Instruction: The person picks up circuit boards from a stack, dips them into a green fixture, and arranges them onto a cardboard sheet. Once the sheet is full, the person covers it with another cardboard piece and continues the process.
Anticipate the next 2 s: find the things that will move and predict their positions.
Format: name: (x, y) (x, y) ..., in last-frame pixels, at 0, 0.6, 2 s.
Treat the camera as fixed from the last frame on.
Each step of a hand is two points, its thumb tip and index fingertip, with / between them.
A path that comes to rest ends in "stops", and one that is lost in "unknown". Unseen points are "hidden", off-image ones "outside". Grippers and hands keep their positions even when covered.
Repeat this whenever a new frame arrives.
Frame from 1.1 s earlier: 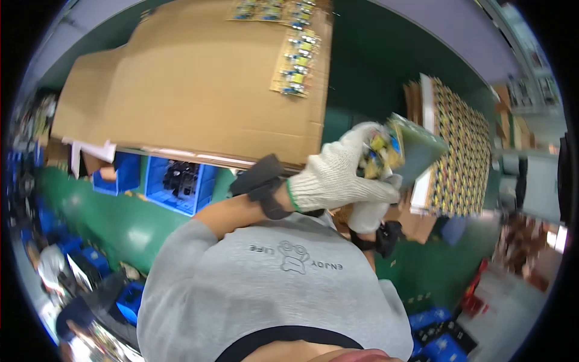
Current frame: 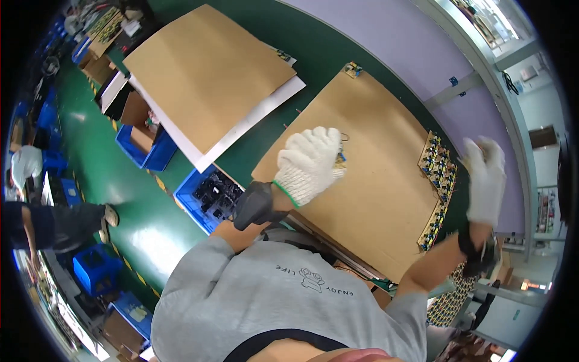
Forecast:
bunch of small circuit boards: (338, 157) (320, 147) (348, 114)
small yellow circuit board: (465, 161) (372, 92) (364, 83)
left hand: (339, 164)/(328, 146) (320, 161)/(314, 134) (347, 127)/(348, 102)
right hand: (472, 144)/(478, 142) (358, 100)/(374, 86) (376, 118)/(392, 104)

